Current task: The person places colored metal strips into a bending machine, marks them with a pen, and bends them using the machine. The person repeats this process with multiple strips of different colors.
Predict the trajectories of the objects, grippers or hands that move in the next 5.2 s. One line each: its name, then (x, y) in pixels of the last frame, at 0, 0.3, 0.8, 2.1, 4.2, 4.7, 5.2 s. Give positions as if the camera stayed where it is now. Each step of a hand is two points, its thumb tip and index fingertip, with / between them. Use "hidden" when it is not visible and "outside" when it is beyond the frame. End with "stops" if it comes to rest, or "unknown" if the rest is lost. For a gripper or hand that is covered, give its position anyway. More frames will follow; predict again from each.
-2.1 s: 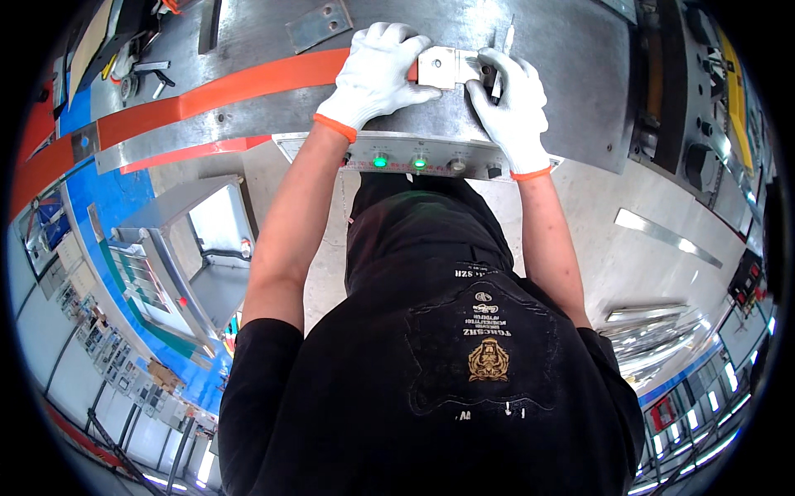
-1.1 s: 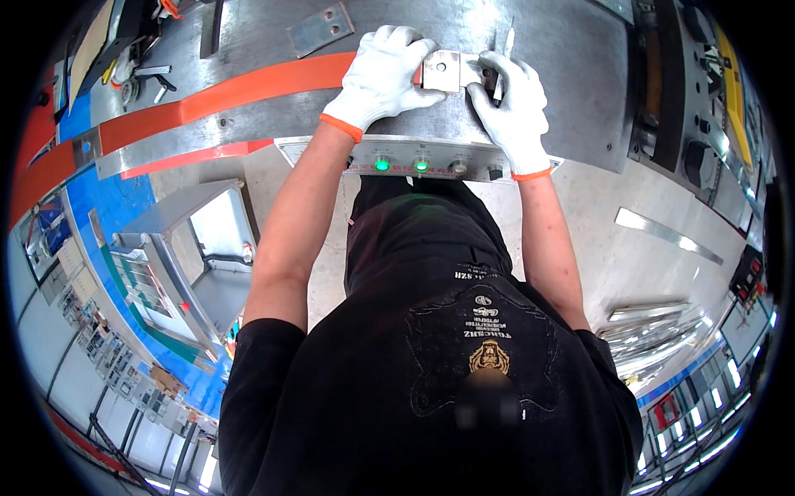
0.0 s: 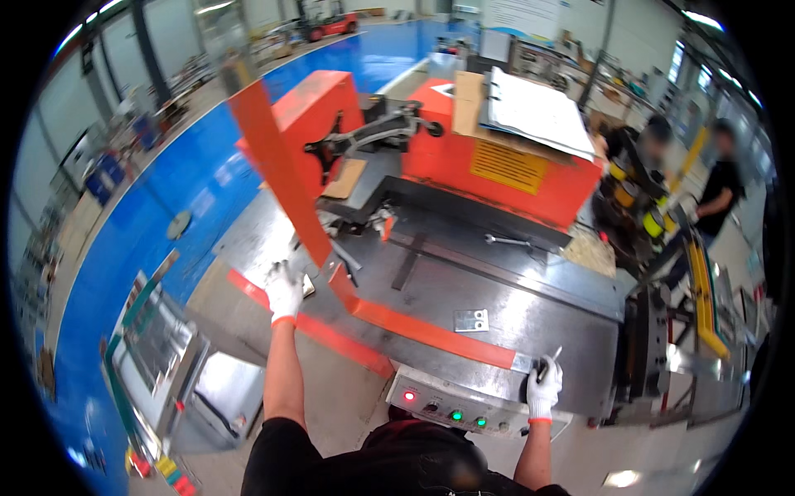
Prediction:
orange-sleeved bent metal strip: (370, 312) (392, 315) (504, 362) (589, 304) hidden hidden hidden
white marker pen: (549, 363) (550, 363) (605, 449) hidden hidden hidden hidden
one-hole metal template plate: (307, 286) (327, 298) (394, 333) hidden hidden hidden hidden
left hand: (314, 276)/(294, 258) (321, 240)/(333, 216) (453, 260)/(449, 246) (534, 211)/(517, 203) unknown
right hand: (541, 373)/(550, 360) (534, 374)/(546, 360) (589, 449)/(606, 442) (644, 348)/(638, 347) (652, 360)/(645, 360) stops

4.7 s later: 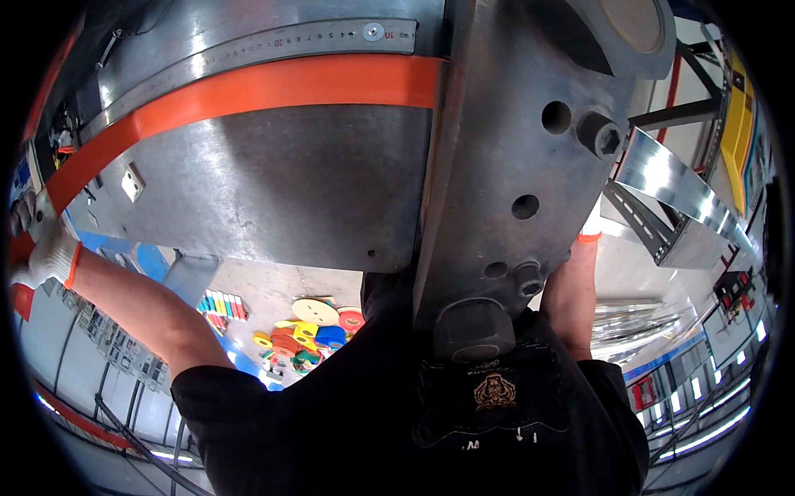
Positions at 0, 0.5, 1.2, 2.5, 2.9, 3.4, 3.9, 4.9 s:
orange-sleeved bent metal strip: hidden hidden (169, 108) (165, 115) (134, 151) (152, 133) (171, 111) (168, 113)
right hand: (586, 140)/(566, 130) (584, 135)/(565, 126) (582, 129)/(563, 120) (595, 155)/(584, 156) (581, 121)/(571, 117) (572, 107)/(545, 105) (590, 104)/(548, 96) (523, 101)/(524, 87)

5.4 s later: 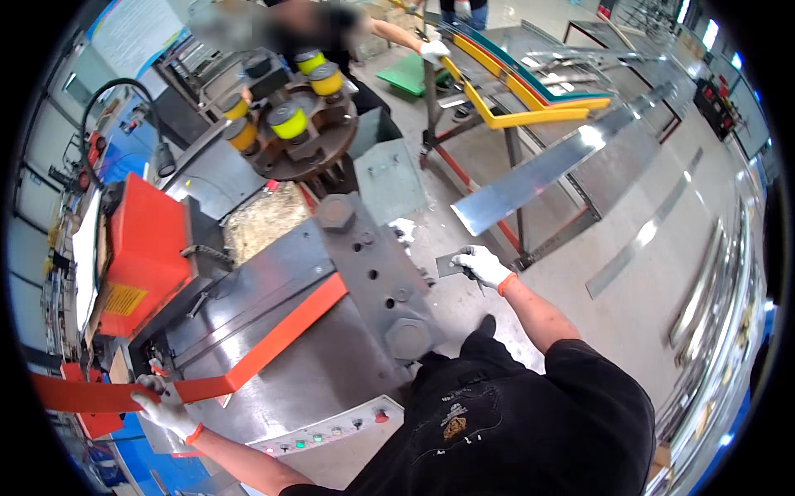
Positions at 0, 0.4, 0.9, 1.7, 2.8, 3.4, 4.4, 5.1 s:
orange-sleeved bent metal strip: (246, 368) (273, 419) (551, 397) (533, 184) (540, 70) stops
white marker pen: (479, 285) (521, 293) (565, 300) hidden (598, 330) (599, 448) outside outside
small metal offcut: (450, 264) (518, 287) (550, 274) (637, 272) (614, 304) (608, 453) hidden hidden
left hand: (131, 391)/(143, 378) (130, 451)/(137, 441) unknown
right hand: (456, 258)/(455, 263) (527, 281)/(522, 284) (559, 271)/(553, 272) (646, 272)/(641, 274) (620, 313)/(609, 315) (611, 459)/(608, 455) outside outside

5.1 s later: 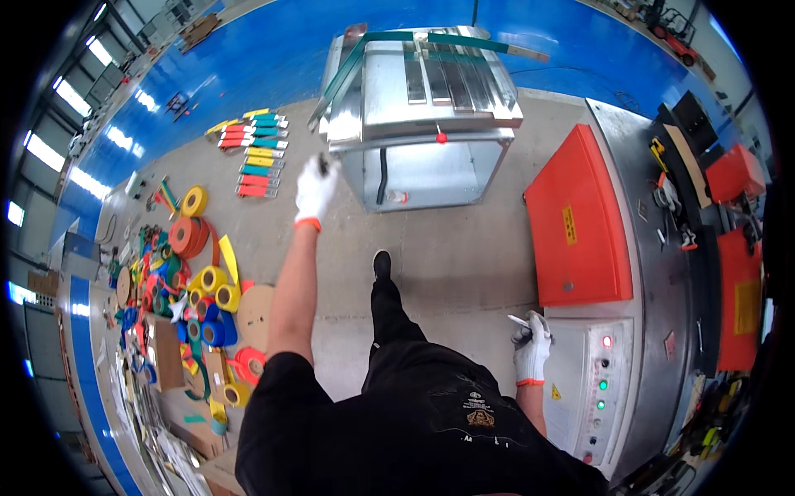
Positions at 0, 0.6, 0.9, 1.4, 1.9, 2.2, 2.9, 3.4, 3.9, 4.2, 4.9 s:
green-sleeved bent metal strip: (395, 36) (434, 34) (445, 43) (419, 6) outside outside (696, 271) (682, 294) (671, 292) (671, 294) (680, 300)
white marker pen: (519, 322) hidden hidden hidden hidden hidden hidden hidden (685, 353) (684, 385) (685, 371)
multi-hole metal template plate: (668, 343) (668, 343) (668, 343) (668, 343) (668, 343) (668, 343) (668, 343) (668, 343) (669, 343) (667, 374) (668, 371)
left hand: (337, 164)/(322, 156) (407, 37)/(411, 26) (426, 41)/(426, 40) (403, 7)/(400, 4) outside outside (718, 217)/(725, 205) (696, 245)/(701, 238) (690, 236)/(693, 223) (690, 237)/(692, 221) (700, 233)/(700, 220)
right hand: (535, 316)/(533, 315) (488, 316)/(484, 319) (444, 361)/(438, 358) (456, 325)/(454, 323) (469, 385)/(463, 381) (471, 426)/(467, 421) (597, 459)/(595, 452) (671, 350)/(676, 369) (664, 345)/(680, 347) (666, 375)/(682, 375) (662, 377)/(681, 367)

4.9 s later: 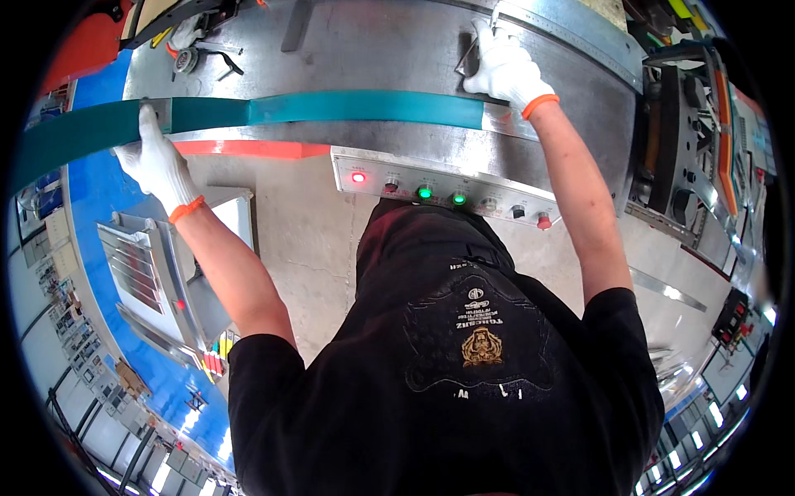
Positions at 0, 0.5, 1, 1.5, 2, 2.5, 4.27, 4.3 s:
white marker pen: (494, 19) (560, 52) (584, 95) (565, 110) (582, 152) (562, 140) stops
multi-hole metal template plate: (470, 58) (542, 92) (565, 133) (540, 143) (527, 134) (527, 131) (530, 127) (530, 125)
left hand: (148, 106)/(133, 109) (140, 97)/(129, 93) (135, 97)/(130, 89) (148, 104)/(146, 95) (175, 113)/(163, 112) (477, 158)/(482, 95) (515, 160)/(531, 125) (516, 163)/(529, 133)
right hand: (471, 78)/(481, 23) (549, 113)/(545, 55) (571, 155)/(567, 98) (549, 163)/(545, 113) (552, 144)/(582, 135) (534, 133)/(562, 124) (539, 138)/(562, 129) (539, 138)/(562, 129)

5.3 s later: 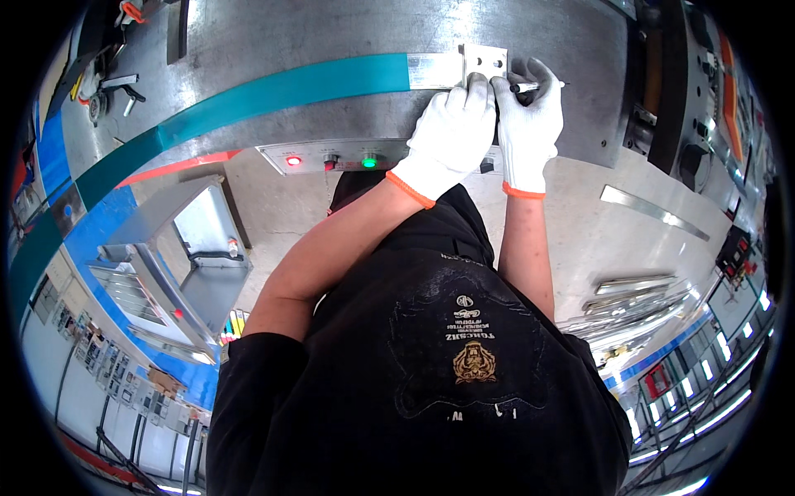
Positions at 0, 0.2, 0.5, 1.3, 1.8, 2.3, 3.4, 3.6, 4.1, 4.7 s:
white marker pen: (537, 87) (534, 86) (535, 60) (485, 48) outside (544, 70) (553, 65) (526, 49) (531, 57) (525, 63)
one-hole metal template plate: hidden hidden hidden hidden hidden hidden hidden hidden (282, 123) (434, 68)
multi-hole metal template plate: (484, 68) (484, 67) (485, 73) (475, 73) (487, 70) hidden outside stops
left hand: (483, 118)/(487, 90) (480, 117)/(484, 89) (484, 117)/(483, 93) (488, 122)/(486, 103) (484, 117)/(485, 97) (490, 84)/(495, 53) (125, 107)/(128, 109) (137, 135)/(137, 138) (274, 136)/(276, 134) (425, 92)/(420, 43)
right hand: (502, 81)/(530, 64) (506, 78)/(534, 60) (519, 52)/(508, 42) (465, 52)/(474, 56) outside (531, 72)/(535, 49) (523, 72)/(541, 49) (502, 61)/(515, 35) (504, 67)/(520, 45) (500, 67)/(516, 48)

